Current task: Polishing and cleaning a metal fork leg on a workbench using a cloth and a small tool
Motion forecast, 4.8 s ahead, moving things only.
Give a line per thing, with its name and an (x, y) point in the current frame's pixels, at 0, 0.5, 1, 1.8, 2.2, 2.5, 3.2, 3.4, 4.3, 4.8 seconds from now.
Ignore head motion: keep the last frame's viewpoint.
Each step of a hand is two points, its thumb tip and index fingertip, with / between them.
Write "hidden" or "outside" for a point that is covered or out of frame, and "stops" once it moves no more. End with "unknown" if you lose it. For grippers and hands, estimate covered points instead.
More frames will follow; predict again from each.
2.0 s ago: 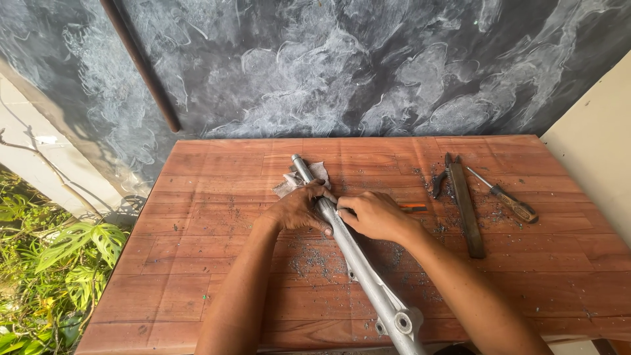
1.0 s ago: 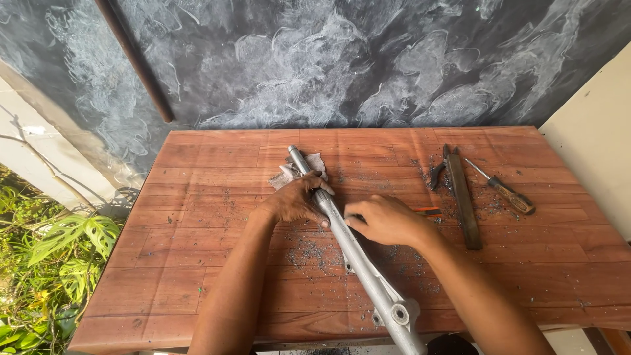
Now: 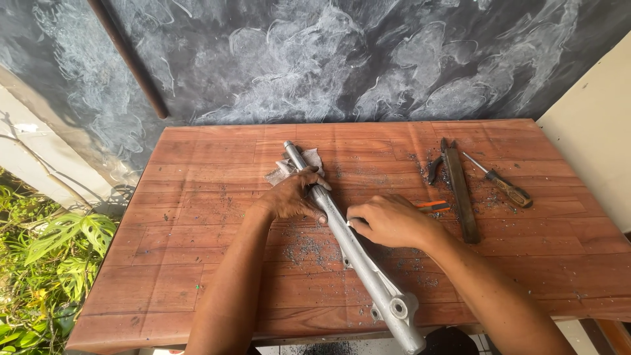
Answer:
thin orange and black scraper blade: (412, 210) (419, 213) (415, 213) (415, 219) (419, 219) (426, 223) (430, 232) (378, 247) (421, 243) (379, 234)
left hand: (330, 225)/(331, 189) (330, 225)/(330, 191) (330, 224)/(329, 191) (329, 224)/(328, 190) (330, 223)/(330, 189) (329, 224)/(330, 191) (331, 223)/(329, 188) (331, 234)/(328, 194) (354, 258)/(350, 218) (350, 255)/(348, 219)
right hand: (354, 219)/(345, 215) (361, 230)/(352, 227) (358, 223)/(348, 218) (362, 234)/(353, 228) (365, 236)/(356, 231) (369, 243)/(362, 238) (368, 250)/(363, 242) (357, 265)/(360, 238) (367, 268)/(362, 244) (391, 242)/(369, 217)

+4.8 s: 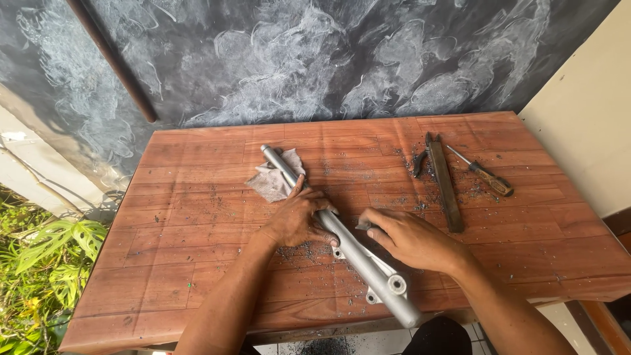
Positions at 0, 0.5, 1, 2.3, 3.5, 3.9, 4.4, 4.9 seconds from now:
silver metal fork leg: (335, 229) (329, 212) stops
thin orange and black scraper blade: (365, 225) (439, 224) (436, 220) (428, 239) (428, 241) (425, 238) (426, 233) (424, 228)
left hand: (338, 247)/(335, 213) (342, 232)/(333, 205) (364, 234)/(358, 220) (377, 239)/(362, 215) (373, 237)/(359, 218) (369, 233)/(362, 220) (365, 235)/(355, 215) (365, 237)/(349, 218)
right hand: (376, 232)/(355, 209) (385, 250)/(373, 208) (382, 244)/(373, 208) (401, 250)/(378, 229) (392, 250)/(381, 241) (406, 240)/(382, 235) (399, 238)/(380, 229) (400, 237)/(378, 236)

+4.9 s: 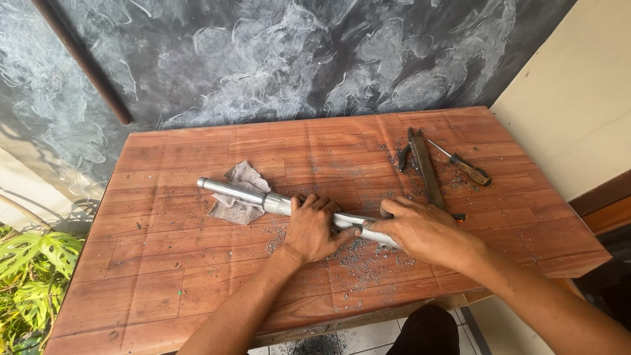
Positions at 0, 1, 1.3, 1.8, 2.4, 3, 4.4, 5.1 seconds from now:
silver metal fork leg: (315, 212) (315, 211) (306, 201) (299, 193) (299, 191) (294, 192) (298, 197) (298, 198)
thin orange and black scraper blade: (414, 220) (415, 222) (406, 207) (390, 205) (360, 191) (377, 197) (402, 197) (403, 192)
left hand: (357, 232)/(340, 214) (333, 233)/(336, 213) (324, 216)/(331, 194) (320, 202)/(322, 186) (315, 203)/(318, 187) (328, 202)/(342, 183) (331, 204)/(326, 185) (332, 202)/(326, 182)
right hand: (391, 231)/(370, 231) (378, 238)/(376, 212) (372, 210)/(370, 192) (354, 203)/(352, 188) (353, 188)/(346, 181) (365, 188)/(357, 174) (365, 185)/(360, 181) (363, 179)/(356, 179)

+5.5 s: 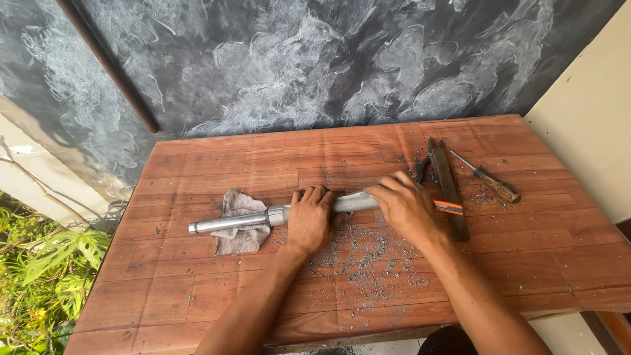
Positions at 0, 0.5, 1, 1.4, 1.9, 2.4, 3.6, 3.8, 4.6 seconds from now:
thin orange and black scraper blade: (416, 202) (410, 199) (416, 203) (409, 202) (416, 201) (409, 204) (404, 207) (406, 207) (402, 191)
left hand: (344, 218)/(335, 199) (345, 217)/(336, 199) (344, 217)/(336, 200) (343, 218)/(336, 198) (338, 219)/(333, 200) (340, 219)/(334, 200) (329, 220)/(329, 199) (334, 218)/(332, 198) (356, 212)/(338, 201)
right hand: (376, 193)/(371, 194) (367, 195)/(360, 196) (373, 196)/(367, 196) (366, 197)/(357, 197) (374, 196)/(367, 196) (368, 198)/(362, 197) (366, 208)/(357, 204) (372, 204)/(364, 192) (381, 204)/(371, 203)

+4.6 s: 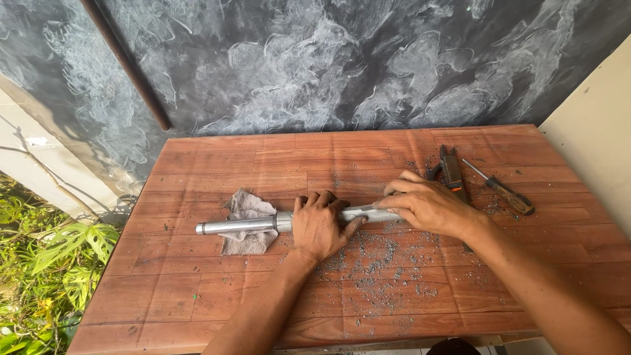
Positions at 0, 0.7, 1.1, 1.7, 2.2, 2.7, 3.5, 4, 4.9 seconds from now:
thin orange and black scraper blade: (412, 198) (407, 196) (405, 202) (403, 199) (402, 203) (402, 200) (400, 205) stops
right hand: (390, 210)/(380, 208) (390, 212)/(377, 211) (391, 212)/(376, 214) (388, 209)/(374, 214) (388, 211)/(372, 214) (391, 211)/(374, 214) (386, 215)/(368, 214) (385, 210)/(370, 213) (381, 210)/(363, 212)

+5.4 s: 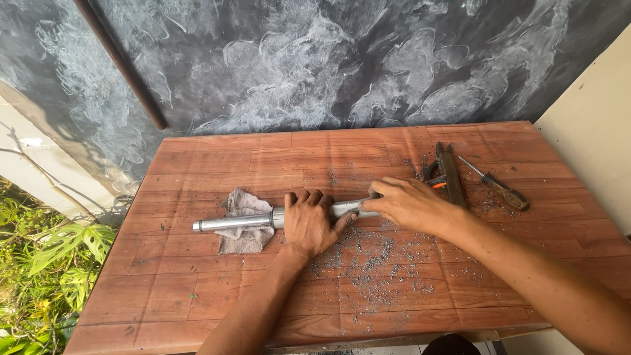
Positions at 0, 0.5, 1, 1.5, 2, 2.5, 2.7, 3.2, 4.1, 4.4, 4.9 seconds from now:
thin orange and black scraper blade: (394, 195) (392, 197) (392, 198) (390, 199) (390, 199) (388, 203) (389, 211) (386, 198) (385, 196) (384, 199) (383, 203)
right hand: (380, 208)/(364, 209) (376, 210)/(361, 213) (376, 211)/(359, 215) (373, 212)/(358, 214) (374, 210)/(356, 214) (371, 213)/(352, 211) (371, 218)/(351, 211) (371, 208)/(352, 213) (367, 210)/(355, 216) (367, 213)/(354, 217) (361, 207)/(348, 208)

